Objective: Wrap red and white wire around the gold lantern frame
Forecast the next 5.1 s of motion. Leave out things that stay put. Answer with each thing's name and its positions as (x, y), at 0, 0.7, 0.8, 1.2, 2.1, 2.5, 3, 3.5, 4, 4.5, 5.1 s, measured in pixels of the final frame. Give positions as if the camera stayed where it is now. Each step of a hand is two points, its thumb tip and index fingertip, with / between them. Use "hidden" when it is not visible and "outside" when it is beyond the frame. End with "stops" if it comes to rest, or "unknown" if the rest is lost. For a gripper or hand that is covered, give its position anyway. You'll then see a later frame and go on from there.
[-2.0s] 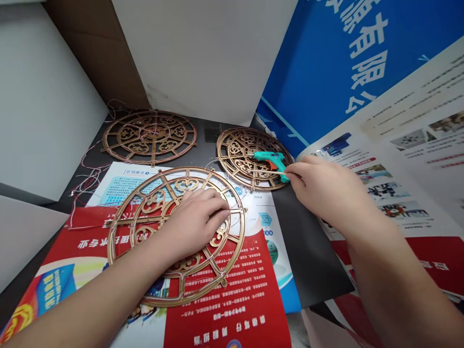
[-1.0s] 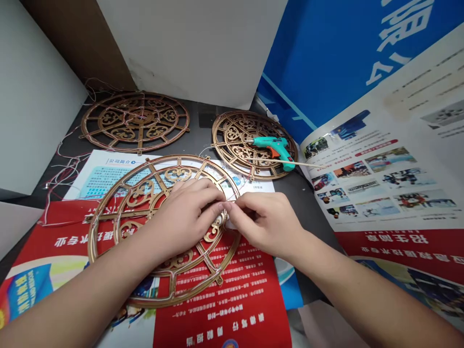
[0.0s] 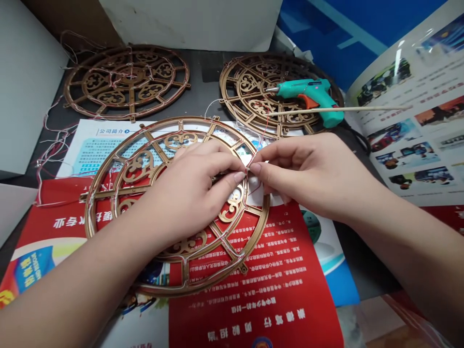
round gold lantern frame: (178, 201) (177, 202) (177, 202) (176, 203) (179, 199) (182, 200) stops
thin red and white wire: (247, 171) (246, 174) (247, 173) (247, 175) (249, 179) (252, 174) (251, 173) (251, 173) (254, 175) stops
left hand: (244, 174)/(247, 180) (243, 175)/(248, 178) (243, 174)/(248, 177) (244, 175)/(243, 179) (246, 181)/(246, 177) (250, 178)/(248, 179) (249, 175)/(250, 178) (247, 178)/(254, 179) (249, 182)/(254, 183) (255, 184)/(257, 184) (252, 180)/(255, 180)
right hand: (248, 172)/(247, 173) (254, 181)/(248, 178) (254, 182)/(249, 179) (255, 182)/(254, 180) (254, 181)/(249, 180) (265, 175)/(256, 172) (253, 175)/(251, 174) (256, 174)/(261, 176) (255, 173)/(266, 177) (254, 170)/(269, 183) (251, 168)/(268, 178)

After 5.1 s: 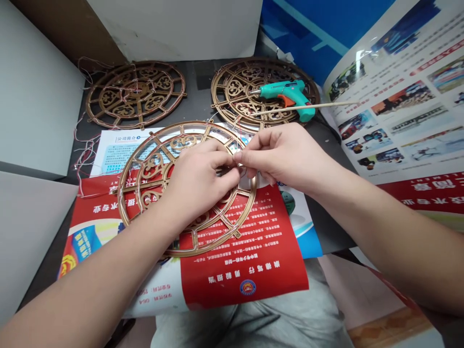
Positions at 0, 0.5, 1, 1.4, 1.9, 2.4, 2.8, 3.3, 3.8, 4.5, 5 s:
right hand: (233, 159)/(246, 166) (248, 164)/(241, 161) (242, 166)/(239, 164) (246, 167)/(243, 167) stops

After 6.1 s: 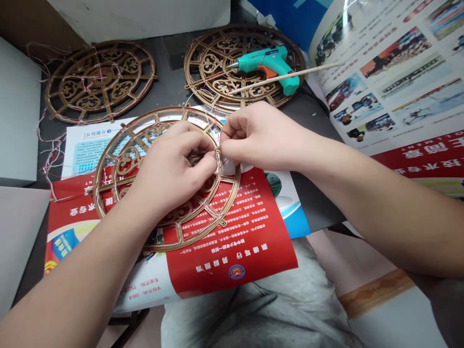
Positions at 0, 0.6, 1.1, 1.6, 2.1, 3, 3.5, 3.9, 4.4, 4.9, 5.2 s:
left hand: (212, 156)/(217, 158) (214, 160)/(219, 157) (212, 162)/(216, 158) (211, 162)/(217, 159) (218, 157)/(221, 157) (211, 158)/(219, 153) (214, 174)/(218, 156) stops
right hand: (224, 152)/(224, 155) (226, 151)/(229, 152) (226, 151)/(229, 152) (225, 151)/(229, 154) (221, 150)/(223, 150) (216, 151)/(223, 159) (218, 153)/(223, 161) stops

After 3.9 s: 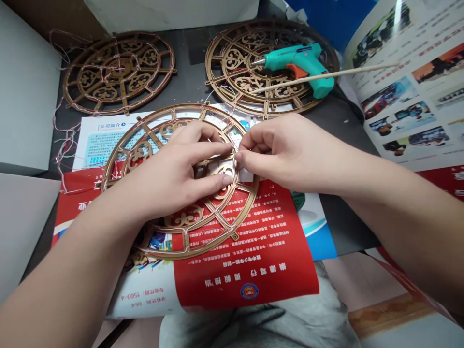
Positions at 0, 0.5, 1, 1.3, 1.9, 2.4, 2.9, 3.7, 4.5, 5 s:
left hand: (232, 181)/(239, 159) (233, 181)/(238, 162) (232, 181)/(237, 163) (232, 180)/(238, 161) (234, 181)/(237, 164) (231, 180)/(237, 160) (231, 180)/(235, 163) (233, 180)/(235, 166) (223, 178)/(234, 178) (219, 180)/(240, 183)

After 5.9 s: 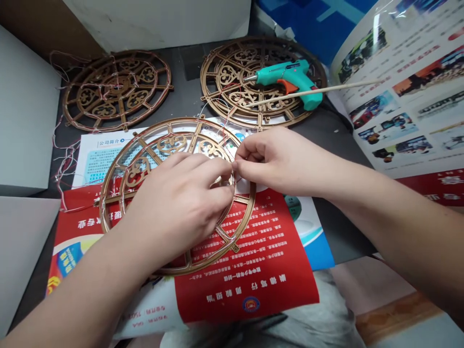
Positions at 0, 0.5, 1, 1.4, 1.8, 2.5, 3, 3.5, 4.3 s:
round gold lantern frame: (178, 193) (179, 193) (176, 195) (168, 198) stops
thin red and white wire: (234, 169) (235, 171) (236, 173) (230, 179) stops
left hand: (224, 197)/(230, 195) (224, 196)/(225, 200) (224, 196)/(228, 200) (211, 193)/(225, 203) stops
right hand: (239, 169)/(241, 176) (238, 165)/(241, 171) (250, 179)/(249, 183) (241, 187)/(253, 188) (235, 190)/(246, 191) (234, 190)/(243, 192) stops

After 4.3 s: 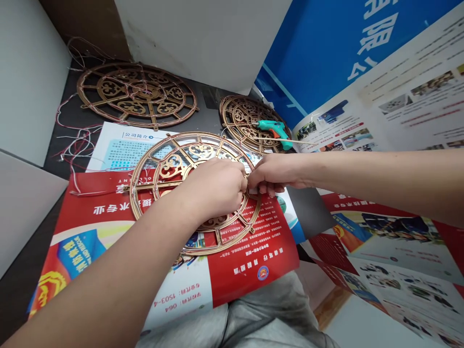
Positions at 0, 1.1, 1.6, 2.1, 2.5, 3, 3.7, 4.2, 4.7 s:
round gold lantern frame: (196, 191) (203, 188) (206, 186) (209, 185) (210, 185) (214, 184) (214, 188) stops
left hand: (236, 190)/(240, 197) (234, 188)/(241, 200) (235, 188)/(241, 202) (239, 188)/(244, 201) (244, 190)/(248, 200) (243, 179)/(248, 184) (250, 176)/(250, 176) (248, 178)/(247, 179) (248, 179)/(246, 177)
right hand: (250, 189)/(254, 192) (256, 178)/(250, 180) (253, 178)/(250, 183) (252, 177)/(252, 181) (250, 176)/(251, 180) (249, 175)/(251, 179) (252, 175)/(247, 178) (256, 175)/(247, 176) (257, 178)/(251, 180)

